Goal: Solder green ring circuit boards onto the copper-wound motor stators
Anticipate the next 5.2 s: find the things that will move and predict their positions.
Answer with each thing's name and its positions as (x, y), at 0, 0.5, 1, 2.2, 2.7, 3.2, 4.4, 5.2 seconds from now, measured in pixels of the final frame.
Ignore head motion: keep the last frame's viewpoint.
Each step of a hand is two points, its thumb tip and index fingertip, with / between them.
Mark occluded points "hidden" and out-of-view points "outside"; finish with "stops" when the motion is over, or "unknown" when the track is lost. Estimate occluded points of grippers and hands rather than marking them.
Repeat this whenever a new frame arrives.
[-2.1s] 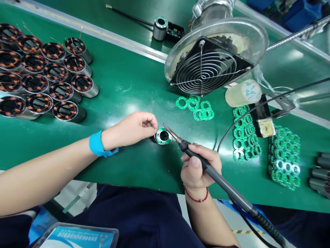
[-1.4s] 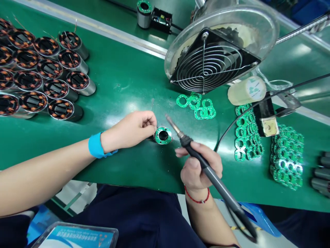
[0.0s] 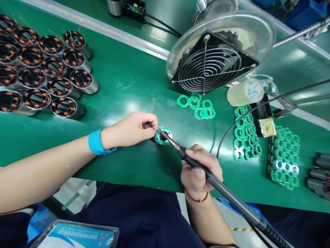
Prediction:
soldering iron: (211, 179) (199, 157) (179, 142) (199, 162) (200, 150) (185, 163) (196, 149) (189, 181)
stator with green ring board: (163, 136) (164, 137) (164, 136) (162, 151) (163, 134) (162, 152) (161, 146) (162, 160)
left hand: (154, 132)/(153, 134) (153, 132)/(151, 135) (163, 138)/(163, 132) (165, 150)/(172, 142) (155, 137)/(172, 130) (166, 149)/(167, 137) (162, 154)/(165, 141) (174, 164)/(169, 161)
right hand: (196, 170)/(184, 150) (187, 150)/(192, 131) (161, 141)/(171, 127) (178, 149)/(185, 142) (173, 142)/(181, 130) (155, 167)/(174, 136) (166, 148)/(176, 129) (159, 178)/(168, 168)

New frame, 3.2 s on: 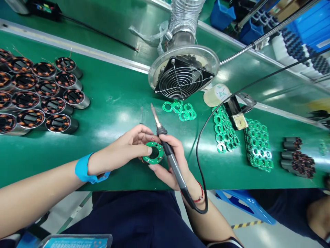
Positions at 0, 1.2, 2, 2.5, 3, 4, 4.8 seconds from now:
soldering iron: (171, 157) (179, 145) (174, 170) (214, 150) (215, 149) (190, 128) (188, 149)
stator with green ring board: (153, 152) (151, 148) (153, 159) (144, 33) (126, 24) stops
copper-wound stator: (77, 99) (77, 99) (77, 99) hidden hidden (139, 131) (150, 131)
copper-wound stator: (68, 68) (68, 68) (68, 68) (68, 68) (65, 62) (99, 79) (99, 79)
left hand: (155, 149)/(156, 139) (152, 154)/(155, 143) (161, 159)/(159, 159) (139, 48)/(135, 50) (78, 62)/(75, 57) (137, 139)/(138, 123) (153, 137)/(155, 128)
right hand: (147, 166)/(159, 136) (155, 148)/(162, 131) (151, 173)/(155, 161) (200, 139)/(208, 133) (203, 144)/(208, 135) (185, 126)/(186, 116) (177, 139)/(175, 126)

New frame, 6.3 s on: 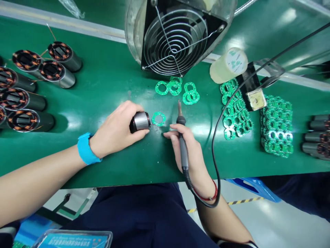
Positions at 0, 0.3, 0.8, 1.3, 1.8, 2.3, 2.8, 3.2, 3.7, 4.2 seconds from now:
soldering iron: (183, 145) (184, 134) (174, 127) (162, 130) (160, 136) (187, 157) (175, 144) (156, 134) (157, 131) (177, 145)
copper-wound stator: (141, 122) (145, 129) (139, 125) (140, 128) (141, 130) (142, 127) (143, 128) (142, 127) (143, 128) (144, 126)
green ring circuit board: (159, 119) (160, 121) (149, 124) (143, 126) (143, 129) (145, 126) (145, 127) (145, 126) (146, 126) (147, 125)
left hand: (145, 128)/(143, 117) (148, 135)/(149, 116) (141, 131)/(141, 122) (131, 119)/(131, 125) (138, 118)/(138, 123) (132, 118)/(132, 121) (132, 119)/(132, 122) (133, 120)/(135, 122) (139, 120)/(139, 124) (134, 122)/(135, 124)
right hand: (171, 136)/(167, 126) (165, 126)/(175, 113) (156, 121)/(161, 107) (144, 132)/(144, 115) (150, 129)/(139, 118) (177, 152)/(165, 134) (166, 142)/(166, 118) (146, 133)/(136, 114) (141, 136)/(137, 114) (164, 137)/(162, 118)

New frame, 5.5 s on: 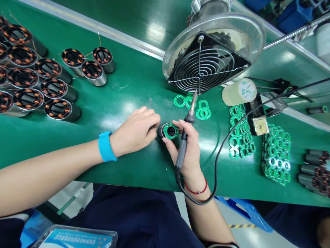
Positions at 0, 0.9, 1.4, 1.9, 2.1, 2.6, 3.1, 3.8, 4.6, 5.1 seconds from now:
soldering iron: (184, 138) (210, 172) (196, 150) (180, 143) (185, 141) (195, 145) (198, 147) (201, 144) (204, 151) (204, 143)
copper-wound stator: (167, 131) (166, 133) (167, 133) (169, 134) (171, 138) (179, 135) (180, 140) (181, 131) (183, 145) (191, 137)
green ring circuit board: (171, 131) (168, 133) (169, 133) (170, 134) (171, 137) (180, 139) (179, 139) (180, 136) (182, 144) (190, 149)
left hand: (153, 126)/(153, 132) (157, 127)/(157, 129) (156, 127)/(157, 130) (165, 130)/(163, 127) (169, 132)/(170, 137) (169, 136)/(174, 122) (167, 137)/(173, 131) (166, 135)/(169, 118) (172, 143)/(173, 141) (162, 137)/(187, 131)
right hand: (163, 138)/(176, 119) (194, 160)/(185, 142) (182, 143)/(189, 125) (164, 141)/(169, 126) (163, 144)/(177, 125) (171, 141)/(193, 120) (182, 138)/(179, 131) (174, 141)/(194, 122) (184, 142)/(185, 138) (179, 140)/(184, 125)

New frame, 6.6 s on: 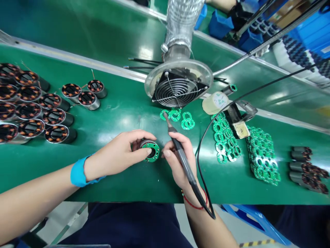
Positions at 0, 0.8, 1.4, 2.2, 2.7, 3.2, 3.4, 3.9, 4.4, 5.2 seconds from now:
soldering iron: (180, 153) (205, 154) (207, 151) (185, 156) (203, 173) (201, 172) (201, 173) (194, 169) (183, 156) (163, 149)
copper-wound stator: (149, 149) (131, 48) (131, 48) (131, 48) (131, 48) (131, 48) (131, 48) (131, 48) (131, 48) hidden
copper-wound stator: (97, 89) (97, 89) (126, 119) (148, 146) (152, 144) (151, 143) (151, 144) (152, 145) (152, 148) (149, 149)
green ring circuit board: (151, 152) (131, 45) (131, 45) (131, 45) hidden hidden hidden hidden hidden hidden
green ring circuit board: hidden hidden hidden (165, 139) (166, 139) (166, 139) (166, 139) (166, 139) (169, 141) (152, 148)
left hand: (151, 147)/(155, 141) (129, 43)/(124, 41) (132, 125)/(128, 123) (146, 149)/(154, 143) (155, 150)/(159, 138) (154, 150)/(158, 138) (154, 150)/(158, 139) (154, 149)/(160, 139) (156, 157)/(159, 143) (147, 140)/(145, 144)
right hand: (164, 150)/(170, 135) (193, 144)/(196, 135) (200, 138)/(200, 129) (176, 144)/(176, 131) (184, 162)/(183, 159) (183, 161)/(182, 158) (183, 162)/(181, 158) (182, 158)/(183, 146) (168, 148)/(177, 136) (153, 148)/(148, 132)

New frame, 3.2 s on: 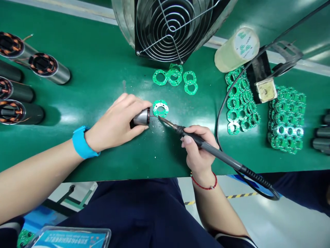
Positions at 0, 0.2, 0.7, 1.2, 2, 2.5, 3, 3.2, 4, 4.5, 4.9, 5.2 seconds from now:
soldering iron: (207, 147) (207, 148) (198, 144) (183, 129) (155, 121) (159, 123) (170, 140) (193, 147) (156, 134) (149, 123) (151, 121) (146, 128)
copper-wound stator: (141, 116) (142, 118) (143, 118) (142, 122) (137, 124) (138, 125) (138, 124) (139, 124) (139, 124) (136, 119) stops
green ring circuit board: (160, 109) (160, 109) (160, 109) (164, 111) (142, 121) (142, 123) (138, 122) (143, 123) (142, 122) (139, 118) (140, 115) (138, 117)
left hand: (146, 124)/(152, 110) (147, 124)/(152, 111) (146, 123)/(153, 110) (148, 132)/(152, 115) (132, 112)/(132, 117) (136, 117)/(136, 120) (132, 112)/(132, 119) (132, 112)/(131, 118) (134, 112)/(132, 117) (128, 123)/(124, 122) (131, 112)/(131, 115) (132, 112)/(130, 116)
right hand: (184, 135)/(182, 131) (183, 136)/(182, 132) (183, 131)/(183, 115) (163, 120)/(174, 103) (144, 122)/(132, 100) (142, 125)/(135, 98) (154, 131)/(148, 110) (180, 139)/(170, 126) (142, 132)/(136, 107) (135, 125)/(129, 105) (133, 124)/(133, 100) (137, 122)/(118, 106)

